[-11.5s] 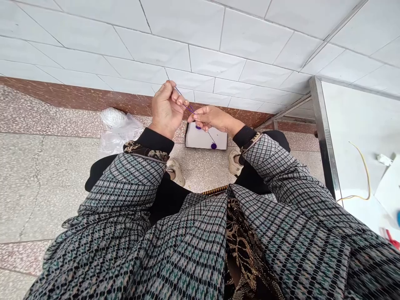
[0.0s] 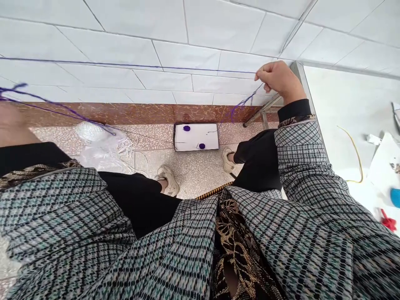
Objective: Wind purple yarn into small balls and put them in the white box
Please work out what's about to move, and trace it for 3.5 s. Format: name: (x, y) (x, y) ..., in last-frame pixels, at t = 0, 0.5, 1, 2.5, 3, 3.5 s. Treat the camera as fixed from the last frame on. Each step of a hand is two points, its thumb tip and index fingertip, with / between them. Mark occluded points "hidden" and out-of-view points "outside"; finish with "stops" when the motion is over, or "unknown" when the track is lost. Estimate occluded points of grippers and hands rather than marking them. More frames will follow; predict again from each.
purple yarn strand: (134, 66) (130, 100) (196, 109) (115, 74) (112, 85) (175, 110)
small purple yarn ball: (202, 146) (196, 145) (189, 145) stops
right hand: (257, 79)/(256, 83) (260, 104)/(259, 107) (196, 108)/(202, 112) (250, 107)/(253, 110) (263, 121)/(266, 120) (235, 87)/(231, 87)

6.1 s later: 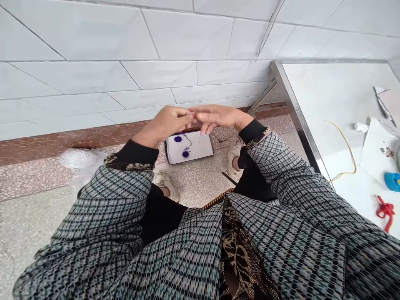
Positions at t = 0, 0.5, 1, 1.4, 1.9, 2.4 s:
purple yarn strand: (189, 123) (176, 94) (185, 101) (196, 122) (189, 102) (174, 104)
left hand: (192, 117)/(190, 126) (135, 102)/(131, 108) (130, 99)/(131, 105) (194, 114)/(190, 123) (146, 109)/(131, 115) (145, 103)/(131, 106)
right hand: (191, 113)/(192, 116) (251, 92)/(248, 99) (255, 91)/(253, 94) (188, 117)/(186, 119) unknown

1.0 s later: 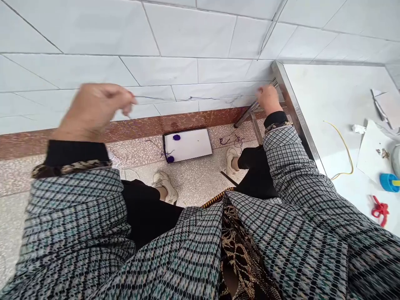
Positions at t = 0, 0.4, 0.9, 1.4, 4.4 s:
purple yarn strand: (184, 99) (196, 120) (188, 100) (173, 102) (192, 125)
left hand: (128, 96)/(129, 102) (194, 113)/(189, 122) (145, 106)/(129, 112) (144, 100)/(129, 102) (193, 124)/(193, 131)
right hand: (254, 90)/(252, 93) (188, 115)/(186, 117) unknown

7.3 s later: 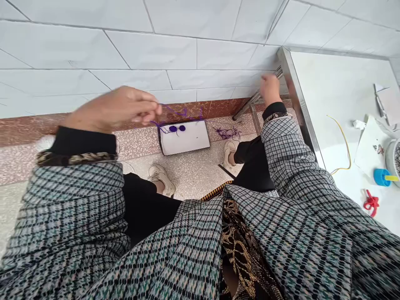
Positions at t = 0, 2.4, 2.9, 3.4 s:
purple yarn strand: (178, 112) (169, 100) (161, 89) (183, 123)
small purple yarn ball: (182, 128) (182, 128) (175, 136) (169, 143)

